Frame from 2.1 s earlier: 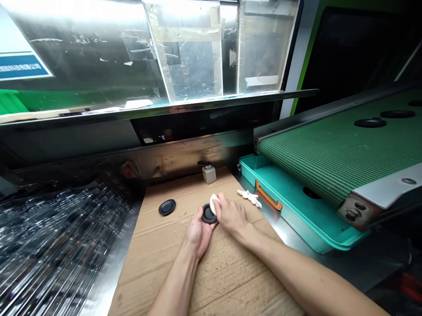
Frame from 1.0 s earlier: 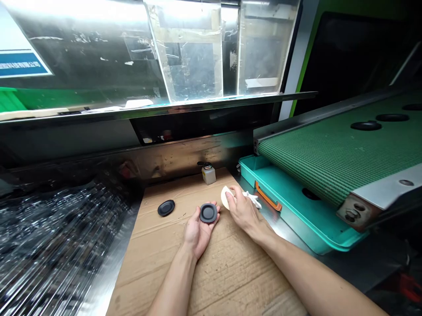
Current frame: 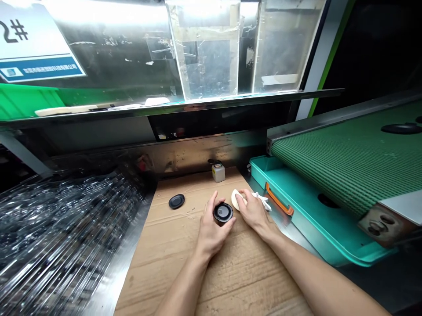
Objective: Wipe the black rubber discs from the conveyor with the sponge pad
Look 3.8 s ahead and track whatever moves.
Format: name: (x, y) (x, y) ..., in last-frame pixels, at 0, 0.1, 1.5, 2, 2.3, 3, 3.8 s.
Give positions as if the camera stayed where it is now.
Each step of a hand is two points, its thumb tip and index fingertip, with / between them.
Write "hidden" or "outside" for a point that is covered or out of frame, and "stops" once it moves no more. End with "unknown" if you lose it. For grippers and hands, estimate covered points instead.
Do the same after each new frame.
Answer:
black rubber disc: (223, 212) (225, 212) (224, 207) (220, 207) (220, 210) (209, 206) (180, 196)
white half-round sponge pad: (236, 199) (236, 198) (235, 198) (231, 203) (227, 213) (233, 209) (233, 207)
left hand: (232, 219)/(217, 193) (235, 221)/(217, 192) (234, 217)/(208, 191) (225, 210)/(217, 194) (216, 204)/(224, 201) (207, 197)/(209, 200) (191, 199)/(178, 194)
right hand: (240, 195)/(239, 193) (240, 195)/(240, 193) (238, 196)/(238, 193) (234, 199)/(233, 196) (226, 208)/(225, 207) (236, 201)/(235, 201) (235, 201)/(234, 202)

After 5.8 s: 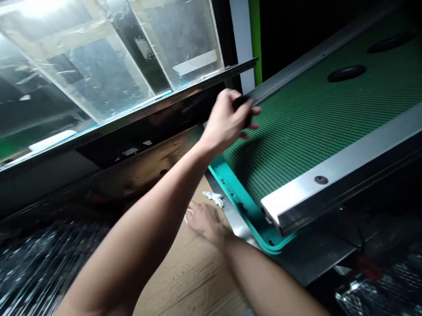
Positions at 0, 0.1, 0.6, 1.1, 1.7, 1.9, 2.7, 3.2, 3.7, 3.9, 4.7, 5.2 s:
black rubber disc: (243, 111) (190, 163) (169, 233) (170, 231) (171, 230) (170, 230) (170, 228) (168, 236) (173, 225) (168, 231) (167, 239) (166, 238)
white half-round sponge pad: hidden (187, 216) (173, 219) (173, 230) (177, 213) (180, 214) (173, 237) (170, 225) (169, 232) (186, 211) (188, 210) (176, 222)
left hand: (253, 105)/(246, 102) (194, 152)/(194, 149) (156, 231)/(164, 217) (160, 229)/(168, 222) (159, 229)/(166, 222) (159, 229)/(165, 223) (161, 229)/(167, 223) (162, 228)/(166, 223) (161, 228)/(168, 220) (155, 230)/(162, 222) (174, 248)/(146, 225) (169, 243)/(159, 221)

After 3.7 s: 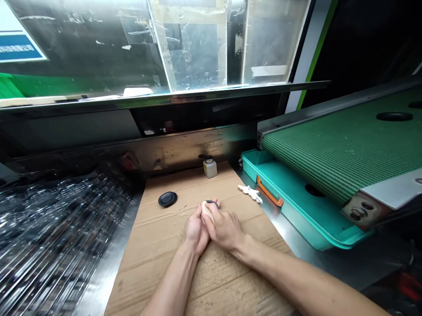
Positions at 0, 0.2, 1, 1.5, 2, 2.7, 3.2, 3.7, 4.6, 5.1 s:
black rubber disc: (211, 205) (205, 209) (219, 212) (212, 213) (207, 211) (207, 219) (199, 234) (189, 252) (188, 251) (189, 247)
black rubber disc: (314, 190) (314, 190) (314, 190) (314, 190) (314, 190) (314, 190) (314, 190) (314, 190) (314, 190) (302, 230)
white half-round sponge pad: (206, 211) (224, 195) (225, 195) (219, 201) (222, 199) (222, 203) (218, 215) stops
left hand: (204, 203)/(212, 197) (197, 203)/(205, 198) (230, 220)/(210, 190) (225, 215)/(212, 193) (200, 203)/(213, 198) (206, 211)/(217, 213) unknown
right hand: (211, 207)/(212, 199) (223, 196)/(224, 192) (227, 195)/(226, 191) (222, 195)/(220, 195) (224, 194)/(223, 195) (223, 200)/(223, 197) (244, 191)/(243, 193) (278, 192)/(281, 198) unknown

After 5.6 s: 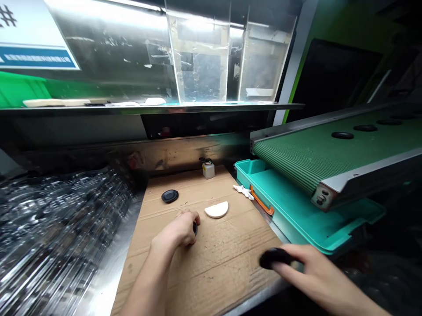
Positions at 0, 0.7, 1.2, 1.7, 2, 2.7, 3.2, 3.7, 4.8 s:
black rubber disc: (195, 228) (173, 228) stops
black rubber disc: (275, 258) (201, 203) (195, 205) (195, 205) (196, 203) (200, 204) stops
white half-round sponge pad: (217, 210) (217, 210) (217, 208) (216, 208) (204, 211) (207, 205) (206, 196) (214, 189) (212, 204)
left hand: (189, 240)/(199, 225) (196, 195)/(203, 195) (189, 200)/(195, 195) (189, 200)/(196, 194) (190, 197)/(198, 194) (196, 198)/(202, 192) (198, 196)/(199, 188) (196, 197)/(201, 190) (199, 198)/(205, 192)
right hand: (265, 257)/(267, 264) (211, 185)/(208, 194) (218, 212)/(212, 201) (214, 211)/(212, 207) (205, 219)/(200, 205) (206, 209)/(203, 197) (204, 207)/(202, 194) (214, 196)/(213, 187) (211, 210)/(208, 196)

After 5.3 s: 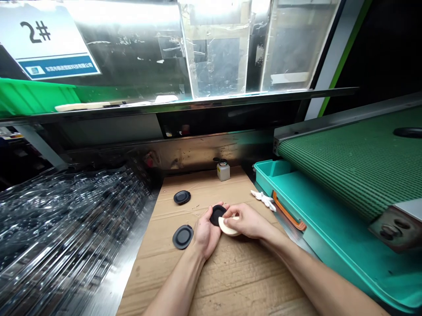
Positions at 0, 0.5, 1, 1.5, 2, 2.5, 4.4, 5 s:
black rubber disc: (218, 215) (213, 218) (216, 214) (216, 214) (212, 213) (213, 214) (228, 235) (222, 228)
white half-round sponge pad: (228, 226) (216, 213) (220, 207) (225, 201) (232, 204) (230, 208) hidden (225, 212)
white cloth-wrapped tool: (264, 199) (264, 199) (264, 199) (264, 199) (264, 199) (264, 199) (232, 211) (234, 218)
left hand: (215, 206)/(222, 202) (214, 206)/(222, 203) (214, 206)/(222, 202) (209, 206)/(217, 203) (201, 204)/(218, 203) (207, 206)/(214, 200) (228, 209)/(235, 238) (214, 202)/(230, 224)
right hand: (226, 219)/(222, 219) (222, 209)/(221, 203) (222, 209)/(224, 206) (227, 205)/(228, 201) (232, 201)/(233, 199) (230, 204)/(232, 206) (232, 221)/(228, 226) (231, 217)/(234, 224)

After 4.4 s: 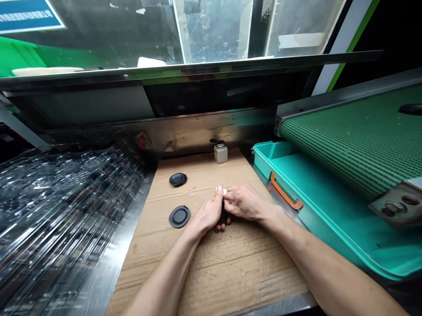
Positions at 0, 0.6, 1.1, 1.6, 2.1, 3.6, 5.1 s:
black rubber disc: (224, 215) (218, 209) (204, 198) (217, 197) (217, 198) (206, 193) (170, 221)
white half-round sponge pad: hidden (221, 194) (220, 196) (222, 190) (223, 185) (226, 179) (227, 199)
white cloth-wrapped tool: (228, 192) (230, 199) (262, 188) (262, 188) (262, 188) (262, 188) (248, 183)
left hand: (224, 190)/(231, 218) (210, 184)/(226, 205) (197, 188)/(213, 194) (231, 204)/(212, 177) (231, 207)/(207, 175) (198, 187)/(205, 180) (180, 219)/(172, 214)
right hand: (228, 202)/(223, 207) (227, 198)/(230, 205) (223, 196)/(223, 189) (227, 198)/(224, 187) (227, 198)/(223, 187) (225, 184)/(226, 170) (252, 186)/(247, 187)

